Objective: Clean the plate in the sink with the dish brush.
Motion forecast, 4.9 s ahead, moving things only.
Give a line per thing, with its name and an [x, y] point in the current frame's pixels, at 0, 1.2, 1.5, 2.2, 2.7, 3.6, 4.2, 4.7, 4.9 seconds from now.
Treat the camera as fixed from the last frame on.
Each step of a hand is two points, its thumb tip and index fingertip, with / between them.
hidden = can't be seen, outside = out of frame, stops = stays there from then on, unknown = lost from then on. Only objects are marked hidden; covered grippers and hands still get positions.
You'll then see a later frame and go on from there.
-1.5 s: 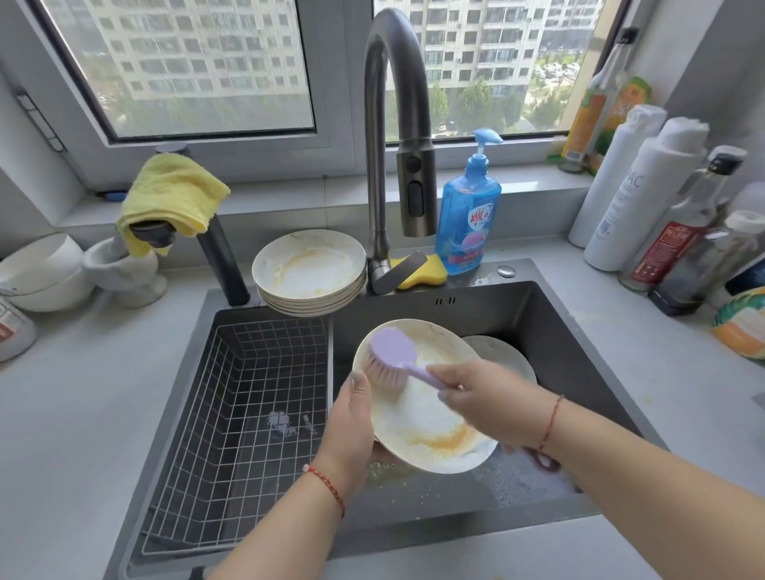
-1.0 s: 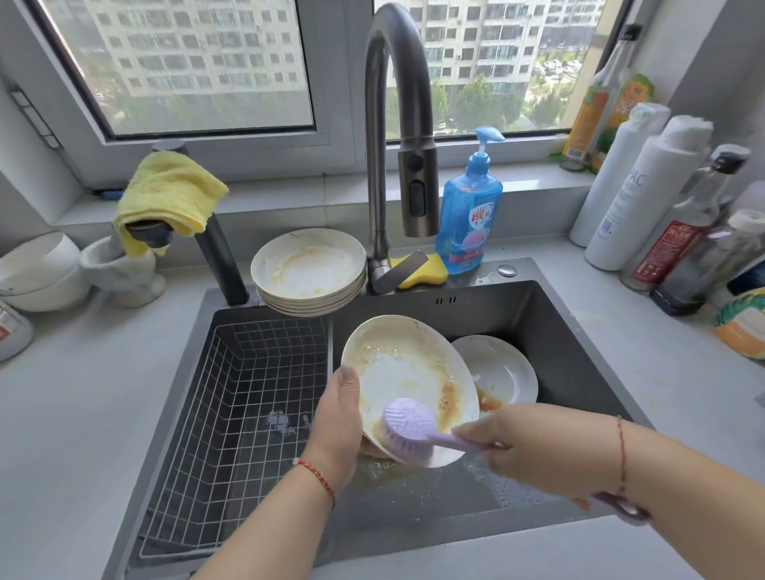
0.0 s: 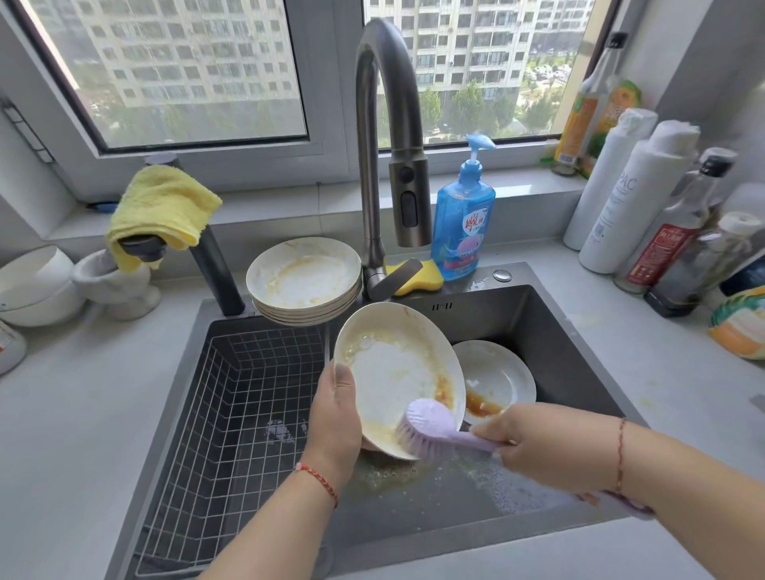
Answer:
purple dish brush: [466, 440] [491, 386] [482, 385] [408, 396] [410, 398] [480, 379] [474, 331] [483, 359] [430, 366]
white plate: [398, 379] [425, 417] [409, 410] [403, 402] [403, 411] [403, 368] [418, 400] [398, 384] [387, 391]
left hand: [342, 358]/[357, 349] [430, 458]/[405, 439] [409, 470]/[422, 439] [407, 405]/[382, 365] [403, 411]/[383, 376] [403, 375]/[366, 347] [414, 403]/[387, 368] [394, 394]/[367, 375] [384, 386]/[362, 369]
right hand: [499, 446]/[483, 459] [473, 417]/[469, 412] [460, 414]/[462, 407] [432, 437]/[406, 392] [437, 425]/[408, 381] [454, 381]/[458, 399] [460, 401]/[472, 351] [504, 381]/[480, 349] [453, 403]/[423, 360]

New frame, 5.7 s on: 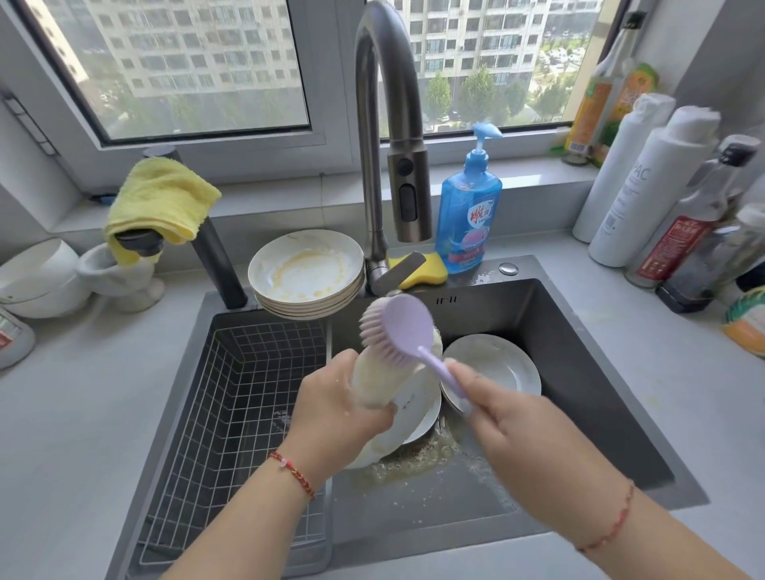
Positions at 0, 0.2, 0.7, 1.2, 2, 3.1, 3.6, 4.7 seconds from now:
purple dish brush: [435, 364] [479, 373] [480, 382] [459, 336] [407, 379] [464, 385] [474, 356] [483, 362]
white plate: [392, 397] [386, 385] [398, 373] [405, 419] [382, 400] [372, 365] [388, 383] [371, 389]
left hand: [394, 403]/[369, 383] [388, 397]/[360, 375] [396, 388]/[360, 353] [403, 413]/[376, 374] [383, 392]/[365, 367] [364, 372]/[332, 340] [374, 389]/[342, 359] [376, 385]/[352, 355]
right hand: [459, 391]/[425, 349] [500, 394]/[467, 381] [446, 384]/[457, 389] [447, 410]/[462, 358] [430, 415]/[398, 368] [449, 380]/[447, 400] [439, 387]/[461, 371] [499, 378]/[477, 373]

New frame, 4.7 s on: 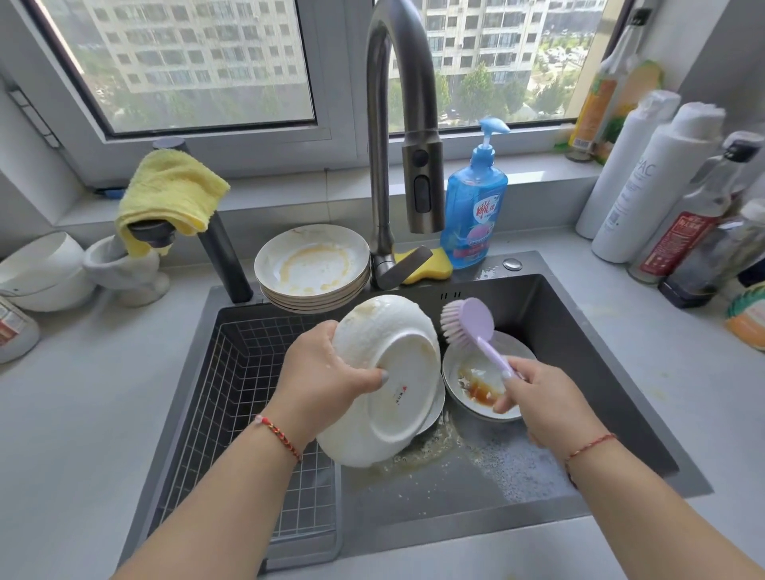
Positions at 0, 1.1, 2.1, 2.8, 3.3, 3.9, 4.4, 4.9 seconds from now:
purple dish brush: [491, 354] [409, 367] [441, 397] [404, 426] [462, 337] [443, 403] [455, 382] [469, 384]
white plate: [382, 380] [378, 394] [345, 375] [337, 360] [349, 370] [317, 326] [320, 242] [311, 255]
left hand: [387, 376]/[363, 347] [383, 386]/[364, 361] [347, 370]/[319, 341] [328, 354]/[305, 336] [323, 362]/[318, 330] [327, 326]/[297, 294] [319, 273]/[301, 250] [320, 271]/[314, 270]
right hand: [507, 370]/[486, 365] [436, 397]/[404, 377] [469, 421]/[444, 396] [437, 452]/[396, 403] [488, 356]/[462, 343] [468, 427]/[431, 399] [481, 400]/[461, 371] [489, 407]/[476, 366]

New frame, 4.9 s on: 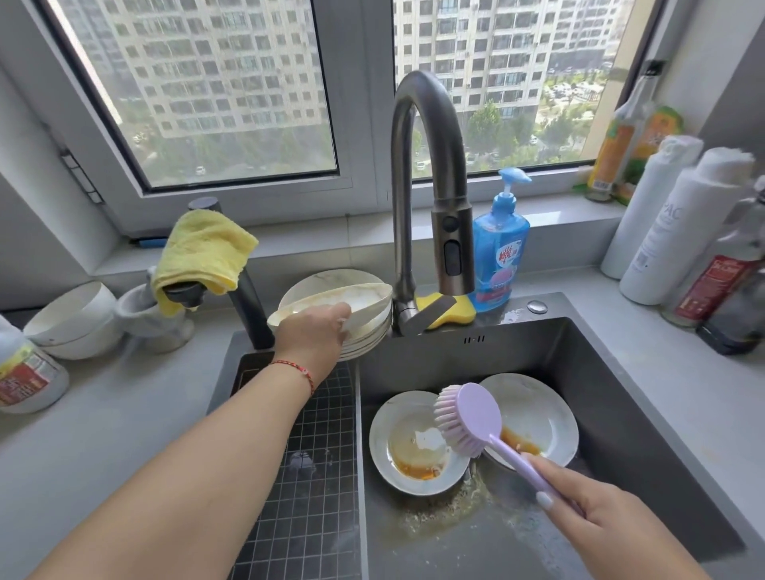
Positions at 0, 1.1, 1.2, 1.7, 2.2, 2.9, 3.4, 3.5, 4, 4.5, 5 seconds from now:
purple dish brush: [506, 451] [546, 456] [552, 456] [573, 461] [578, 463] [545, 453] [533, 491] [506, 512] [529, 512] [524, 503] [492, 528]
white plate with brown sauce: [418, 442] [418, 442] [418, 442] [418, 442] [419, 436] [450, 426] [459, 439] [466, 448] [455, 450] [454, 457] [446, 452]
left hand: [344, 322]/[338, 320] [407, 382]/[405, 380] [406, 428]/[401, 420] [407, 482]/[397, 489] [393, 445]/[401, 453] [411, 430]/[437, 434] [401, 432]/[436, 435] [405, 435]/[437, 440] [397, 434]/[420, 431] [392, 438]/[416, 434] [377, 430]/[409, 430]
right hand: [529, 478]/[512, 431] [577, 487]/[546, 448] [580, 486]/[550, 447] [599, 489]/[583, 458] [602, 484]/[580, 443] [579, 492]/[537, 460] [555, 505]/[529, 489] [529, 523]/[503, 527] [571, 522]/[531, 529] [549, 514]/[498, 506] [523, 537]/[489, 535]

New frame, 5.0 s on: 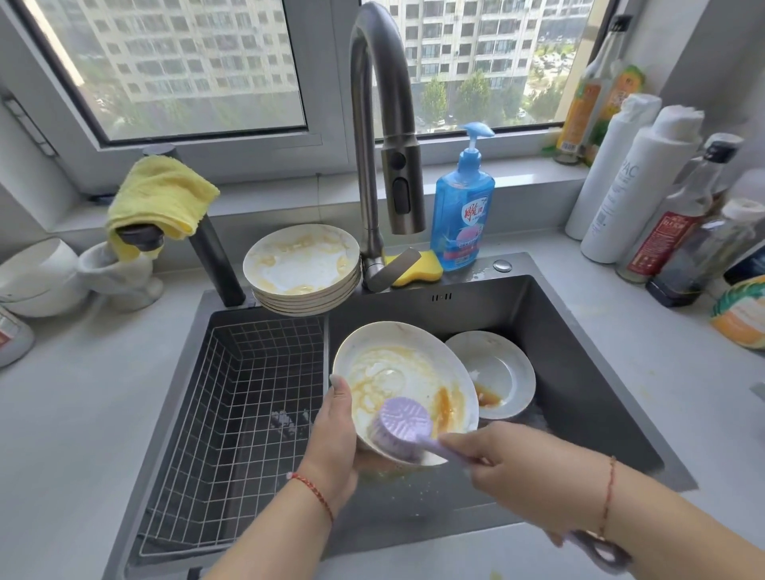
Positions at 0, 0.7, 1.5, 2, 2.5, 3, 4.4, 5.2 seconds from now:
purple dish brush: [436, 447] [405, 391] [410, 402] [475, 428] [480, 425] [459, 353] [499, 393] [466, 367]
white plate with brown sauce: [404, 391] [426, 380] [404, 385] [392, 378] [394, 370] [408, 374] [421, 417] [402, 409]
left hand: [337, 369]/[371, 374] [352, 359]/[394, 363] [348, 363]/[376, 360] [349, 356]/[365, 345] [344, 352]/[358, 339] [341, 354]/[370, 353] [410, 497]/[422, 440] [398, 406]/[373, 387]
right hand: [462, 452]/[434, 454] [422, 405]/[385, 362] [437, 417]/[408, 406] [504, 442]/[486, 437] [512, 425]/[483, 434] [479, 368]/[459, 357] [467, 394]/[455, 411] [480, 376]/[449, 365]

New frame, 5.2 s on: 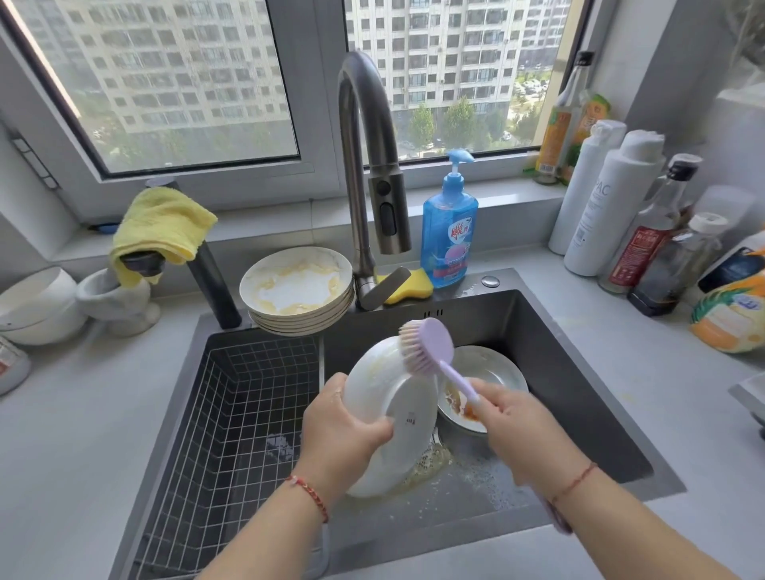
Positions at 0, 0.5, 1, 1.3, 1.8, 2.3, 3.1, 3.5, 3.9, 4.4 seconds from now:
purple dish brush: [454, 377] [426, 380] [476, 397] [483, 381] [454, 348] [409, 376] [372, 393] [436, 361] [466, 376] [471, 378]
white plate with brown sauce: [392, 415] [392, 423] [390, 390] [400, 396] [405, 430] [375, 413] [378, 399] [367, 393] [365, 397] [380, 385]
left hand: [392, 419]/[368, 401] [390, 428]/[371, 400] [392, 404]/[356, 369] [390, 412]/[356, 372] [399, 440]/[379, 405] [374, 408]/[354, 388] [377, 408]/[348, 368] [366, 399]/[341, 379] [370, 408]/[338, 378] [363, 394]/[336, 354]
right hand: [468, 386]/[438, 375] [445, 403]/[412, 399] [446, 398]/[456, 419] [442, 399]/[463, 394] [441, 412]/[452, 363] [425, 415]/[401, 374] [393, 423]/[368, 392] [452, 381]/[419, 365] [477, 396]/[476, 405] [427, 396]/[443, 399]

